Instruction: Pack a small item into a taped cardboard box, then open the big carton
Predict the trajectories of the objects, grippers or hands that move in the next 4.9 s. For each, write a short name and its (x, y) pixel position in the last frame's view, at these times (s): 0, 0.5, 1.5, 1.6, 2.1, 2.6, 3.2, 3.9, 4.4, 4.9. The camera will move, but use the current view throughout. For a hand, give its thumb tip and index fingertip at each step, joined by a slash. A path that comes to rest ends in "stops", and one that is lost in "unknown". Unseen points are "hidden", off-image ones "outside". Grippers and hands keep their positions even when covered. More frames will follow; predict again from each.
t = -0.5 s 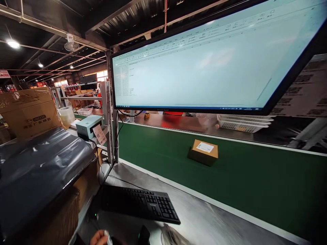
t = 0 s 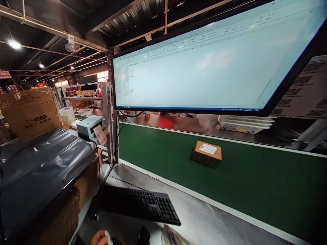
clear plastic bag with small dark item: (174, 238) (174, 238) (174, 238) (174, 238) (181, 237) outside outside outside outside outside
small white wrapped item: hidden (110, 241) outside outside hidden hidden hidden hidden hidden hidden

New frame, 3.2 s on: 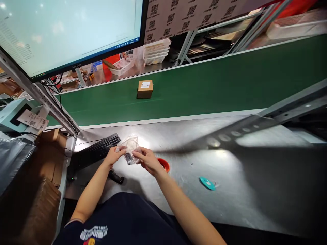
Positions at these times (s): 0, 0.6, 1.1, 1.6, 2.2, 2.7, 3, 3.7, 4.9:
clear plastic bag with small dark item: (130, 150) (130, 151) (132, 155) (130, 157) (131, 147) (123, 147) (125, 146) (128, 145) (124, 143)
left hand: (125, 147)/(124, 146) (122, 144)/(126, 142) (127, 157)/(131, 155) (126, 158)/(127, 155) (123, 146)/(127, 144) (122, 146)/(124, 142) (120, 148)/(121, 147) (128, 144)/(128, 145) (123, 142)/(126, 146)
right hand: (132, 151)/(135, 153) (131, 155)/(132, 154) (134, 161)/(133, 160) (129, 162)/(129, 162) (132, 155)/(142, 139) (126, 149)/(127, 154) (128, 146)/(128, 148) (135, 145)/(138, 147) (133, 142)/(129, 139)

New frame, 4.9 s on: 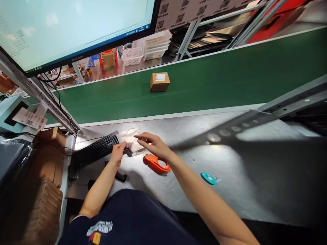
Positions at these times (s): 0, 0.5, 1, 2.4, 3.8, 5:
clear plastic bag with small dark item: (131, 143) (129, 145) (126, 143) (127, 141) (126, 149) (130, 144)
left hand: (127, 141)/(130, 145) (119, 141)/(117, 136) (115, 142)/(111, 134) (121, 136)/(118, 137) (127, 148)/(122, 135) (129, 146)/(130, 141)
right hand: (138, 141)/(133, 138) (140, 143)/(136, 140) (135, 140)/(133, 138) (135, 135)/(140, 133) (123, 149)/(123, 142) (134, 145)/(130, 139)

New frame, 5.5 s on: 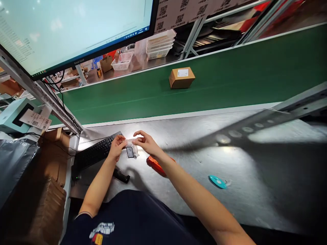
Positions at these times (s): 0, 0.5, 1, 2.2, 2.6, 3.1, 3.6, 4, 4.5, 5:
clear plastic bag with small dark item: (131, 148) (128, 151) (129, 148) (123, 150) (127, 152) (126, 155) (129, 155) (137, 152) (135, 152) (129, 152)
right hand: (131, 141)/(133, 138) (130, 142)/(131, 142) (130, 144)/(135, 142) (130, 152)/(124, 148) (132, 154)/(128, 150) (133, 159)/(130, 159) (137, 158)/(134, 158) (133, 157)/(140, 143) (139, 158)/(141, 145) (141, 155)/(142, 144)

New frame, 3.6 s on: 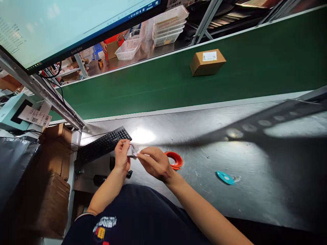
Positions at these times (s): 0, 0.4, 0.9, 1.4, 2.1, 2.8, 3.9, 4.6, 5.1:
clear plastic bag with small dark item: (132, 152) (140, 149) (138, 149) (132, 148) (133, 142) (136, 139) stops
left hand: (130, 141)/(128, 143) (131, 142)/(125, 140) (134, 145)/(129, 147) (134, 148)/(129, 143) (132, 145)/(123, 132) (130, 138)/(132, 140) (140, 146)/(137, 140) (132, 139)/(129, 137) (141, 154)/(139, 144)
right hand: (141, 155)/(137, 156) (137, 154)/(144, 140) (142, 155)/(145, 142) (144, 152)/(146, 140) (139, 148)/(139, 141) (142, 144)/(141, 144) (141, 142)/(144, 147) (157, 137)/(156, 136) (143, 141)/(141, 140)

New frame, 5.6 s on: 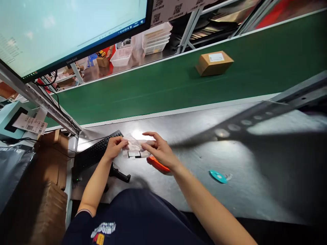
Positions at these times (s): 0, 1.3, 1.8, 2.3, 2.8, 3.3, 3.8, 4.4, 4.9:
clear plastic bag with small dark item: (135, 148) (130, 141) (130, 145) (129, 142) (128, 142) (127, 143) (133, 148) (127, 149) (129, 152)
left hand: (129, 141)/(127, 146) (121, 145)/(123, 138) (121, 140)/(118, 137) (123, 142)/(124, 141) (124, 143)/(126, 139) (123, 140)/(121, 142) (128, 144)/(125, 146) (128, 148)/(123, 148) (130, 150)/(126, 150)
right hand: (141, 144)/(140, 137) (141, 141)/(135, 138) (139, 138)/(140, 137) (136, 140)/(134, 141) (135, 141)/(130, 139) (134, 139)/(133, 141) (131, 144)/(132, 146) (131, 152)/(129, 154) (131, 151)/(130, 153)

